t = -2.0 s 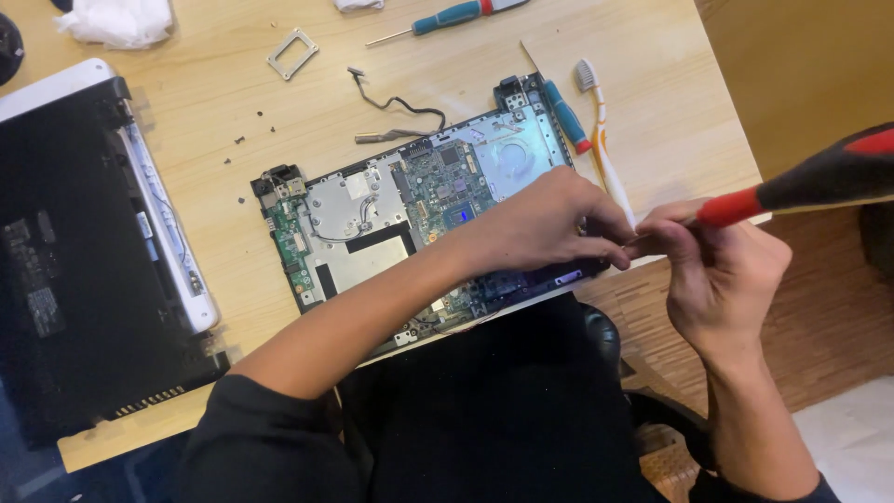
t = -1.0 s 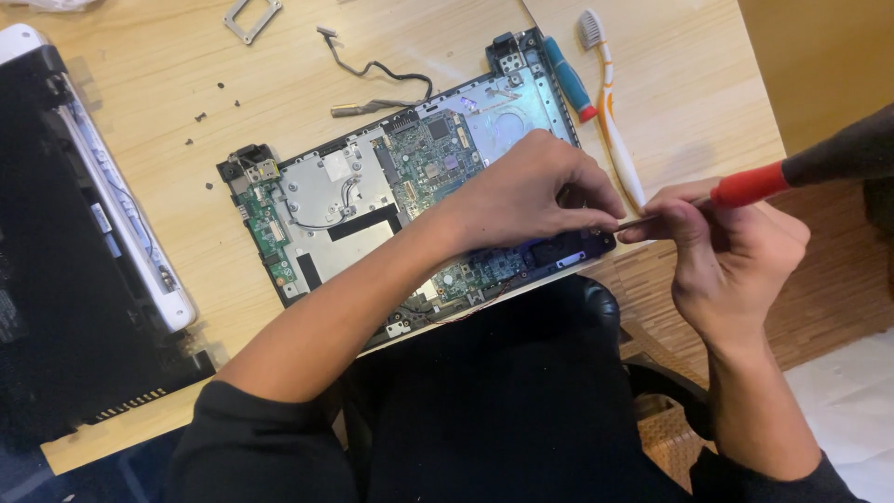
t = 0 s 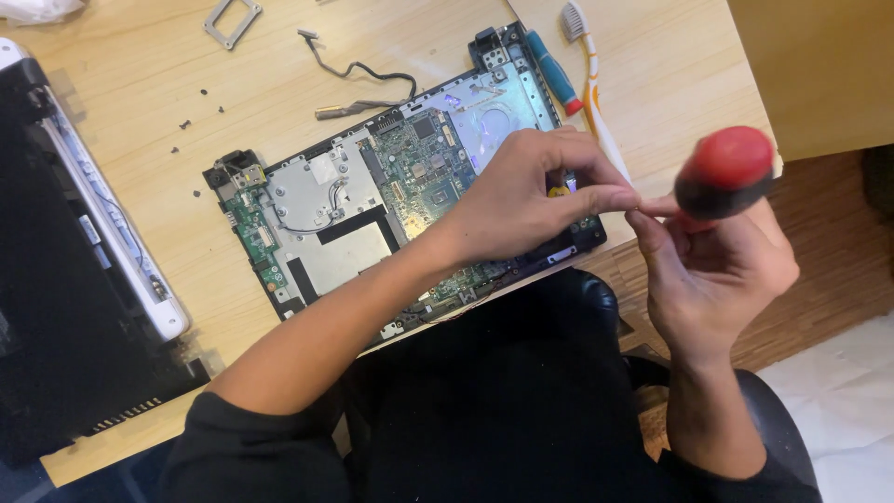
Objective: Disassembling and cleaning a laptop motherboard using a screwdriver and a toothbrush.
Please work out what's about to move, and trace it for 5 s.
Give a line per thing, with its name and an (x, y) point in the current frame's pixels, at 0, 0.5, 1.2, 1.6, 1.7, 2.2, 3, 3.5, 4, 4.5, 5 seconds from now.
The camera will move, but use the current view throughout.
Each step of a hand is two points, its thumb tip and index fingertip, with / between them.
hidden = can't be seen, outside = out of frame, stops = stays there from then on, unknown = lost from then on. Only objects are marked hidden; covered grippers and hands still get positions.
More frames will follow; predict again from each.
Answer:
red and black screwdriver: (718, 184) (628, 242) (533, 257) (538, 254) (549, 249) (649, 164) (773, 161) (764, 174) (752, 190) (742, 203) (741, 207)
left hand: (637, 204)/(636, 211) (607, 174)/(607, 204) (548, 145)/(573, 125) (554, 168)/(575, 155) (557, 180)/(572, 170) (555, 175)/(568, 175) (616, 227)/(628, 212) (611, 230)/(625, 220) (609, 235)/(616, 232) (615, 238)/(618, 236) (611, 228)/(602, 230)
right hand: (634, 205)/(654, 217) (622, 205)/(629, 203) (589, 236)/(585, 233) (589, 241)/(584, 239) (595, 238)/(587, 238) (647, 222)/(635, 222) (641, 190)/(628, 204) (622, 199)/(623, 208) (607, 229)/(611, 204) (609, 231)/(613, 220) (601, 221)/(614, 212)

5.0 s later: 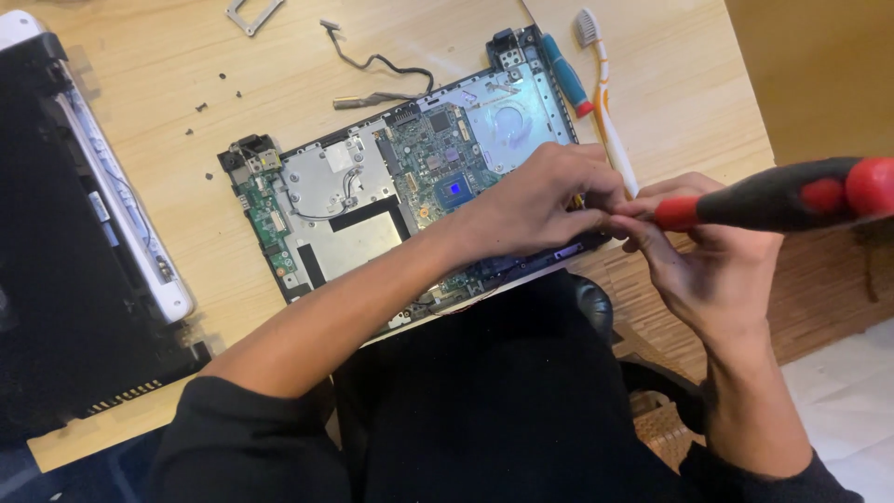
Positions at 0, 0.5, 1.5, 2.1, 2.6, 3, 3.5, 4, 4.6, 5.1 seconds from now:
red and black screwdriver: (747, 203) (754, 193) hidden hidden hidden (768, 94) (765, 100) (724, 187) stops
left hand: (621, 222)/(613, 223) (618, 221)/(642, 186) (253, 97)/(235, 103) (191, 134)/(236, 135) (175, 90)/(213, 89) (248, 95)/(231, 121) (209, 130)/(233, 142) (207, 122)/(241, 113) (254, 106)/(246, 107) (253, 115)/(253, 122)
right hand: (612, 215)/(625, 206) (656, 182)/(661, 208) (739, 119)/(720, 135) (737, 120)/(720, 137) (749, 115)/(725, 137) (746, 115)/(734, 142) (749, 118)/(732, 144) (753, 121)/(730, 145) (744, 125)/(726, 145) (746, 125)/(725, 144)

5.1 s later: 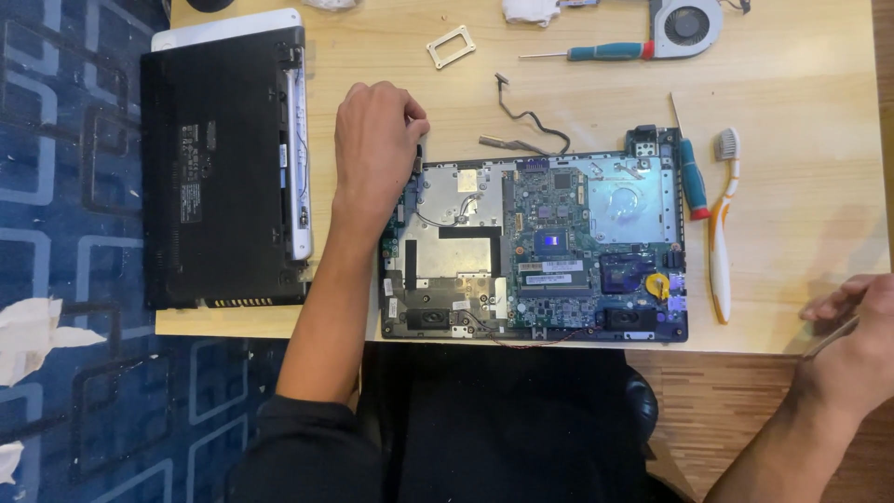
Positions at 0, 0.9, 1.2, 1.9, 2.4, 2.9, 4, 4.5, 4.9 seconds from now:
red and black screwdriver: (835, 335) (835, 339) (837, 342) (839, 344) (841, 345) (842, 348) (618, 79) (574, 61) (601, 63)
left hand: (422, 123)/(420, 128) (516, 175)/(500, 172) (502, 171)/(496, 170) (501, 169)/(498, 171) (505, 173)/(503, 168) (505, 180)/(502, 172) (503, 179)/(503, 173) stops
right hand: (886, 281)/(854, 292) (875, 290)/(851, 295) (868, 295)/(854, 296) (869, 298)/(855, 298) (871, 298)/(857, 297) (879, 298)/(864, 302) (524, 131)/(526, 158) (507, 133)/(511, 150) (512, 132)/(520, 146)

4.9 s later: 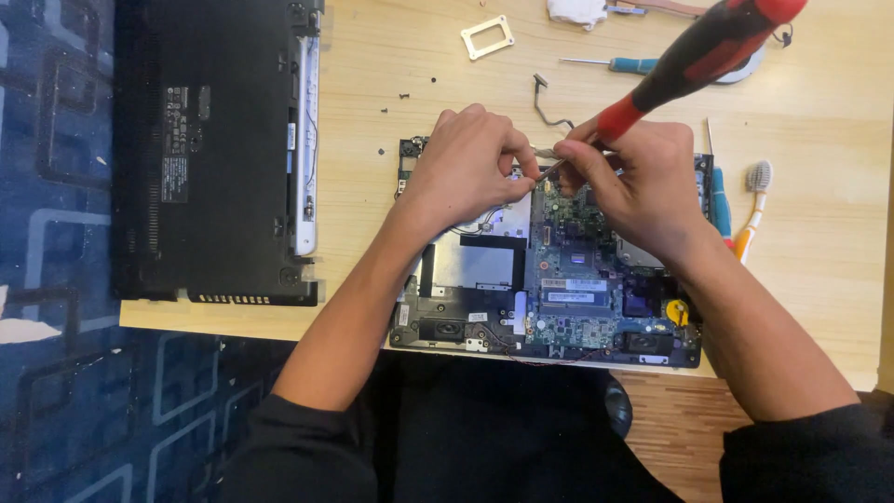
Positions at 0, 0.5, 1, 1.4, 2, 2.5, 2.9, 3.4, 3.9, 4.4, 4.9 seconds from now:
red and black screwdriver: (664, 84) (638, 79) (636, 106) (618, 98) (635, 116) (635, 133) (628, 107) (601, 108) (597, 89) (601, 100) (534, 69)
left hand: (523, 186)/(526, 181) (523, 187)/(528, 182) (569, 182)/(548, 179) (560, 188)/(561, 169) (568, 187)/(553, 171) (571, 193)/(555, 178) (558, 175)/(573, 164) (562, 173)/(553, 167) (565, 184)/(571, 144) (553, 173)/(575, 162) (548, 136)/(555, 121)
right hand: (556, 143)/(559, 158) (553, 139)/(556, 155) (530, 171)/(567, 165) (541, 164)/(558, 159) (538, 165)/(571, 157) (533, 173)/(575, 165) (545, 167)/(558, 160) (519, 168)/(564, 155) (537, 140)/(572, 144) (544, 152)/(556, 147) (613, 126)/(639, 94)

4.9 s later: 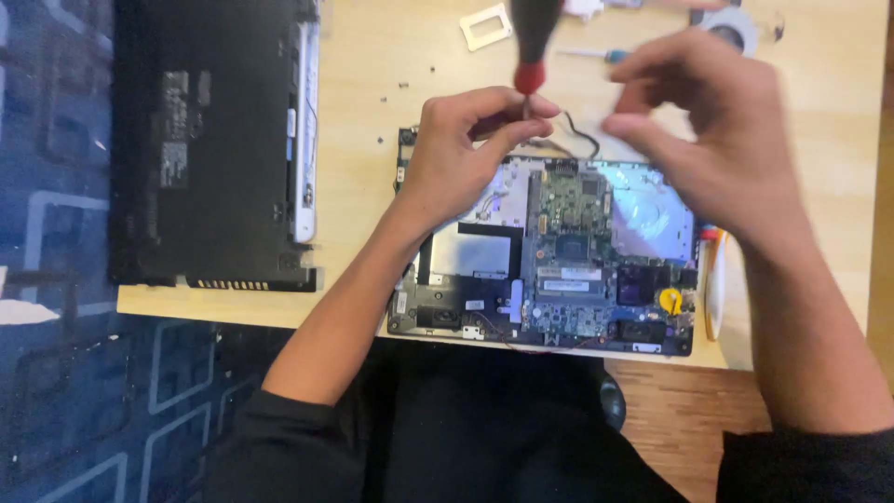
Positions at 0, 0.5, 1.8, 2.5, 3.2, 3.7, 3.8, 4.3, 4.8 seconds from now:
red and black screwdriver: (531, 59) (307, 60) (336, 170) (337, 186) stops
white and orange toothbrush: (715, 265) (739, 264) (854, 261) (850, 202) (675, 296) (606, 239) (588, 269) (575, 237) (589, 243)
small teal screwdriver with red cap: (707, 189) (707, 189) (748, 188) (725, 206) stops
left hand: (544, 124)/(551, 109) (299, 161)/(295, 133) (346, 238)/(346, 214) (429, 258)/(428, 227) (460, 273)/(464, 250) (526, 326)/(537, 282) (525, 321)/(538, 281) stops
right hand: (607, 115)/(632, 83) (710, 280)/(734, 255) (790, 250)/(801, 242) (794, 221)/(780, 212) (684, 320)/(684, 302) (625, 278)/(594, 243) (617, 299)/(585, 265) (613, 273)/(577, 235) (614, 273)/(586, 248)

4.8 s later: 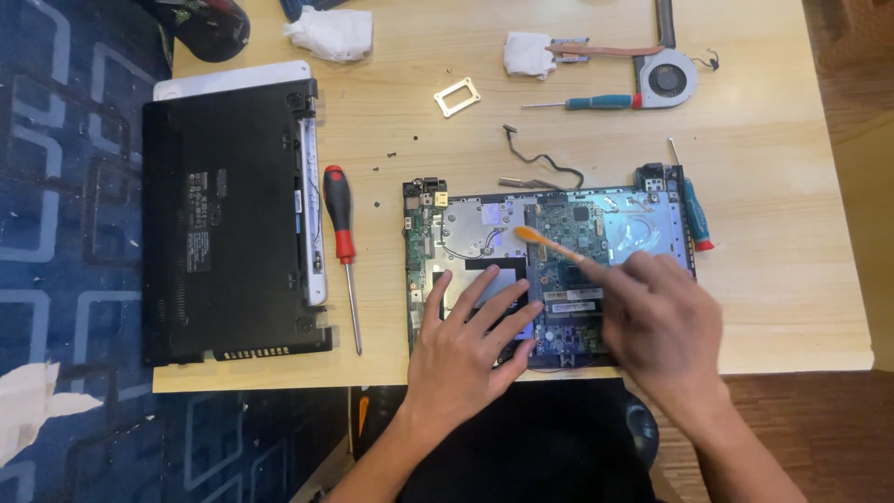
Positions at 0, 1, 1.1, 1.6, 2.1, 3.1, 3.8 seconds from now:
white and orange toothbrush: (576, 258) (583, 256) (560, 274) (584, 265) (800, 214) (774, 215) (634, 280)
left hand: (535, 340)/(541, 305) (531, 362)/(545, 306) (528, 366)/(543, 306) (488, 253)/(504, 207) outside outside (506, 301)/(512, 263)
right hand: (611, 287)/(580, 267) (600, 287)/(585, 266) (596, 298)/(578, 275) (613, 294)/(590, 271) (785, 230)/(783, 208) (724, 240)/(731, 223) (673, 313)/(656, 271)

